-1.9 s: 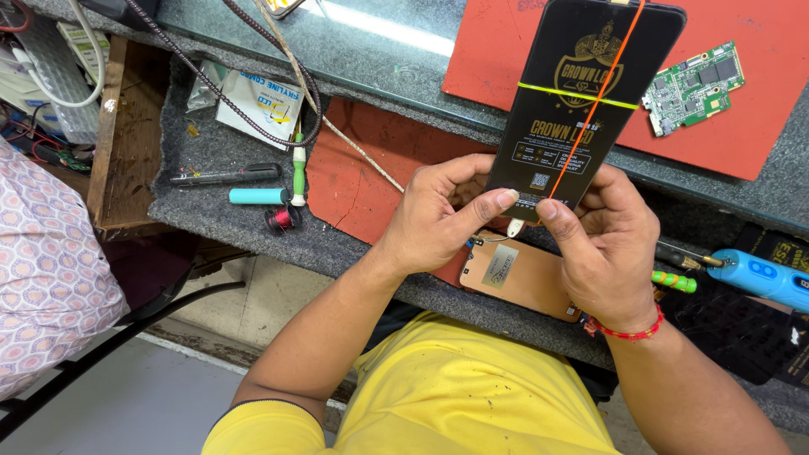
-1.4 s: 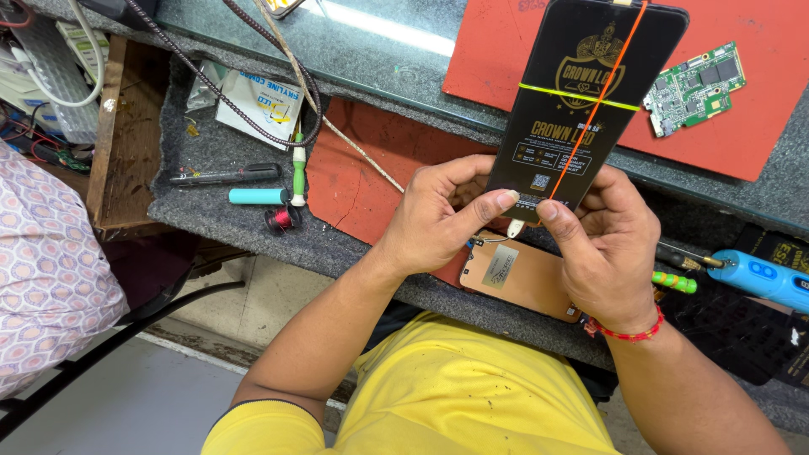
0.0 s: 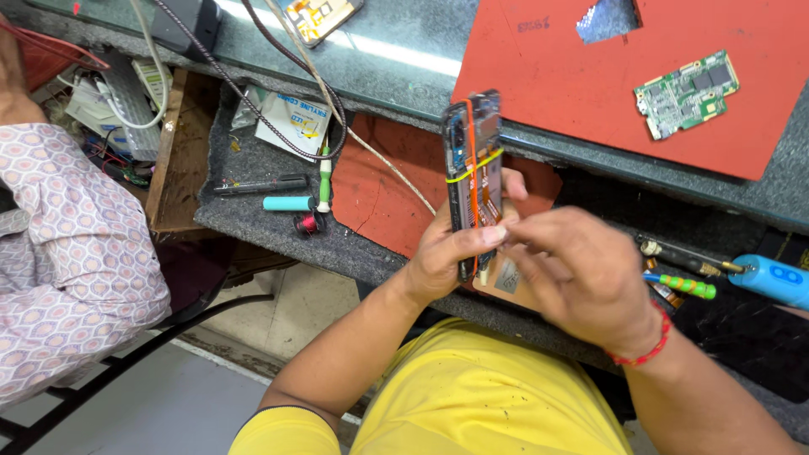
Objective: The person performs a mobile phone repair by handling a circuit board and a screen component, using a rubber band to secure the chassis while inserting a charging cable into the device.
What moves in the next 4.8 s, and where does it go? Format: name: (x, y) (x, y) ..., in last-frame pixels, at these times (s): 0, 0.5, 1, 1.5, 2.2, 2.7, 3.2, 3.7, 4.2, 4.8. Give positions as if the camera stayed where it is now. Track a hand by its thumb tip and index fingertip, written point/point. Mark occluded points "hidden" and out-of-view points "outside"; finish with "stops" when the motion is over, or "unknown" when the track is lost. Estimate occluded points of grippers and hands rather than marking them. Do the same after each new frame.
opened smartphone with black screen and rubber bands: (475, 183) (523, 217) (533, 220) (539, 221) (533, 222) (538, 225) (434, 172) (447, 169) (496, 142) (488, 136)
beige braided charging cable: (373, 152) (385, 166) (381, 161) (383, 161) (383, 165) (384, 165) (365, 151) (346, 163) stops
left hand: (494, 230)/(508, 182) (510, 277)/(548, 242) (519, 290)/(555, 210) (524, 298)/(553, 195) (519, 299)/(558, 213) (533, 306)/(555, 197) (505, 234)/(482, 176) (501, 208)/(401, 142) (481, 199)/(394, 129) (458, 194)/(419, 126)
right hand: (503, 248)/(512, 224) (552, 210)/(562, 199) (568, 221)/(570, 206) (576, 215)/(584, 209) (577, 214)/(604, 172) (571, 210)/(616, 178) (506, 259)/(515, 210) (484, 249)/(491, 221) (508, 227)/(507, 208) (494, 233)/(484, 200)

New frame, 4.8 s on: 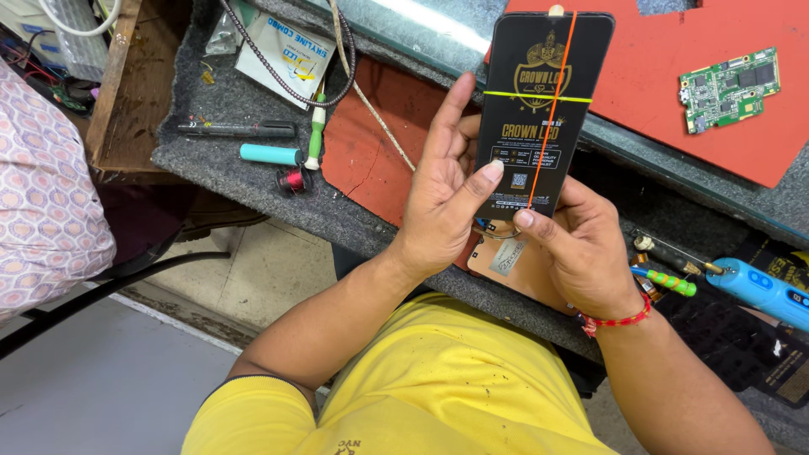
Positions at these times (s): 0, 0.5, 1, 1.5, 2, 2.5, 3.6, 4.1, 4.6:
opened smartphone with black screen and rubber bands: (538, 111) (541, 111) (544, 112) (528, 112) (544, 111) (439, 183) (414, 188) (418, 192) (462, 255)
beige braided charging cable: (373, 114) (375, 111) (374, 107) (379, 114) (377, 107) (379, 88) (417, 103) (417, 106) (438, 117)
left hand: (498, 169)/(464, 86) (502, 171)/(471, 89) (489, 183)/(471, 109) (484, 186)/(498, 172) (496, 191)/(509, 165) (520, 243)/(486, 144) (437, 259)/(478, 146) (463, 241)/(480, 144) (506, 239)/(514, 183)
right hand: (520, 218)/(513, 181) (539, 205)/(524, 185) (533, 203)/(521, 182) (544, 209)/(528, 175) (543, 215)/(544, 178) (502, 241)/(510, 222) (519, 236)/(504, 222) (486, 235)/(505, 207) (508, 246)/(550, 211)

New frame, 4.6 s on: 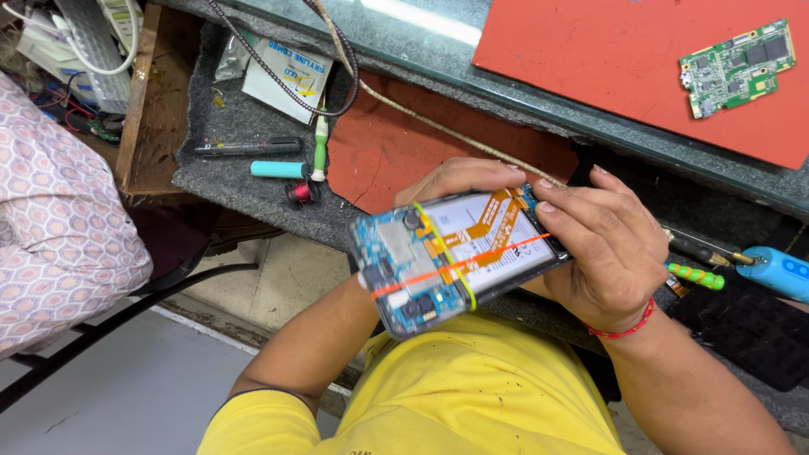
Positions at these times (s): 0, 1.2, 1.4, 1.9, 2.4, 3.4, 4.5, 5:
opened smartphone with black screen and rubber bands: (458, 255) (461, 306) (457, 315) (464, 233) (469, 158) (498, 118) (487, 139) (493, 201)
beige braided charging cable: (423, 120) (436, 116) (428, 124) (422, 107) (366, 91) (377, 99) (376, 120) (401, 117)
left hand: (501, 237)/(505, 180) (485, 250)/(507, 223) (480, 258)/(502, 229) (485, 244)/(503, 208) (487, 231)/(497, 208) (491, 210)/(491, 186) (480, 227)/(488, 201) (472, 271)/(489, 248)
right hand: (506, 243)/(544, 206) (516, 248)/(530, 228) (512, 253)/(526, 228) (532, 223)/(522, 199) (511, 229)/(507, 201) (511, 207)/(510, 187) (532, 199)/(534, 163) (574, 219)/(566, 192)

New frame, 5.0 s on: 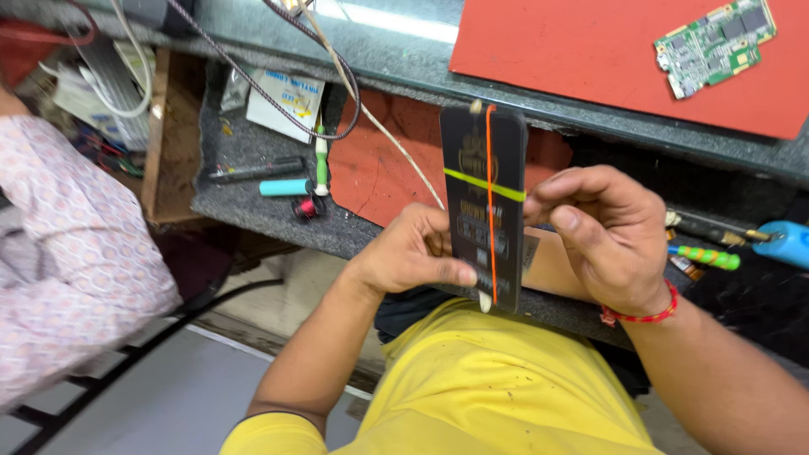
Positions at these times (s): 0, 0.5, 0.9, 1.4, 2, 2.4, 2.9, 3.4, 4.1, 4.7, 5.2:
opened smartphone with black screen and rubber bands: (485, 202) (460, 266) (458, 271) (482, 287) (486, 304) (493, 304) (495, 303) (482, 168) (470, 110) (481, 114) (486, 117)
beige braided charging cable: (386, 133) (408, 124) (414, 133) (435, 163) (432, 171) (431, 170) (433, 172) (367, 134) (321, 145) stops
left hand: (471, 274)/(487, 249) (465, 329)/(481, 321) (465, 305)/(478, 322) (462, 350)/(480, 342) (465, 358)/(477, 359) (462, 366)/(478, 354) (464, 360)/(485, 353) (478, 248)/(488, 232) (458, 204)/(463, 180) (462, 206)/(468, 185) (464, 211)/(468, 195)
right hand: (562, 214)/(551, 188) (532, 260)/(536, 239) (508, 237)/(506, 225) (515, 259)/(516, 244) (527, 270)/(534, 257) (533, 247)/(541, 207) (533, 248)/(553, 194) (593, 177)/(561, 136) (487, 211)/(489, 178) (485, 209)/(492, 181) (490, 211)/(495, 181)

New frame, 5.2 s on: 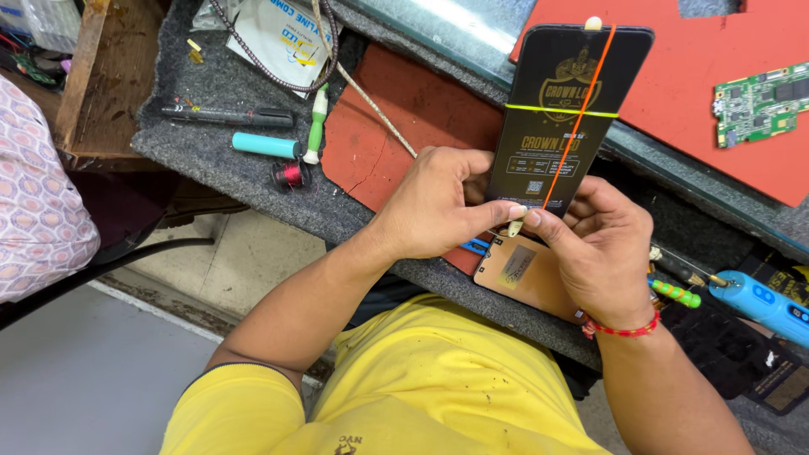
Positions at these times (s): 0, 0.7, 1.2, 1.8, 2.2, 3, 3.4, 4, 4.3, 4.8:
opened smartphone with black screen and rubber bands: (560, 120) (555, 124) (548, 115) (545, 111) (543, 110) (597, 248) (600, 260) (581, 185) (555, 128) (554, 120)
beige braided charging cable: (373, 106) (374, 107) (375, 108) (372, 107) (371, 106) (420, 106) (433, 109) (408, 108) (398, 97) (394, 99)
left hand: (518, 210)/(522, 194) (517, 216)/(516, 199) (518, 211)/(520, 195) (513, 210)/(518, 189) (515, 210)/(517, 188) (510, 294)/(523, 275) (508, 301)/(507, 283) (521, 262)/(522, 247) (530, 226)/(537, 206) (526, 219)/(533, 202)
right hand: (532, 215)/(542, 186) (532, 215)/(539, 186) (555, 215)/(549, 180) (537, 221)/(548, 186) (542, 222)/(547, 180) (749, 215)/(689, 218) (778, 211)/(681, 236) (645, 210)/(664, 160) (547, 233)/(543, 204) (543, 226)/(540, 198)

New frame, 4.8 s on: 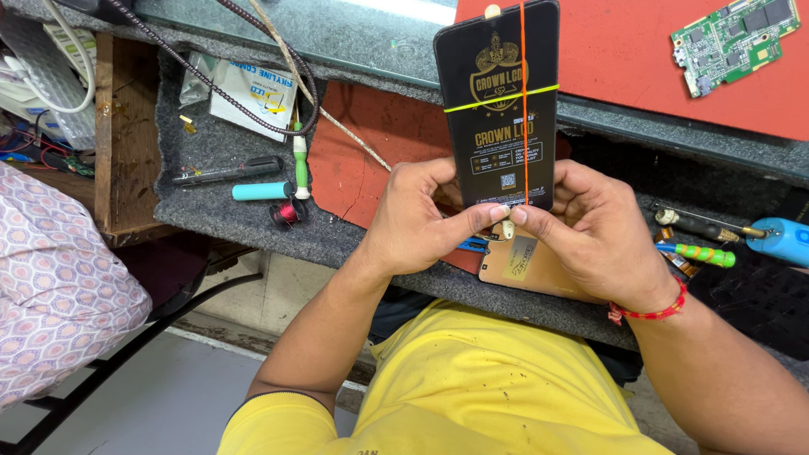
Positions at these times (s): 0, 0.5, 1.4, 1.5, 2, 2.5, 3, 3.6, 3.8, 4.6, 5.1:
opened smartphone with black screen and rubber bands: (502, 109) (505, 115) (502, 116) (503, 112) (395, 250) (409, 264) (408, 259) (416, 217) (414, 213) (457, 135) (388, 187)
beige braided charging cable: (344, 129) (344, 131) (342, 133) (342, 132) (409, 102) (394, 109) (398, 109) (382, 106) (381, 110) (343, 97) (351, 116)
left hand: (496, 212)/(499, 193) (495, 216)/(495, 201) (495, 216)/(496, 198) (494, 214)/(496, 195) (490, 252)/(435, 172) (487, 267)/(440, 201) (491, 258)/(444, 198) (492, 236)/(457, 174) (489, 227)/(454, 179) (462, 196)/(461, 168) (472, 229)/(399, 132)
right hand: (519, 214)/(511, 187) (513, 216)/(506, 184) (514, 216)/(513, 188) (514, 212)/(516, 184) (486, 238)/(502, 209) (487, 259)/(484, 212) (493, 258)/(483, 215) (489, 246)/(495, 194) (487, 223)/(485, 205) (510, 200)/(502, 174) (448, 263)/(450, 240)

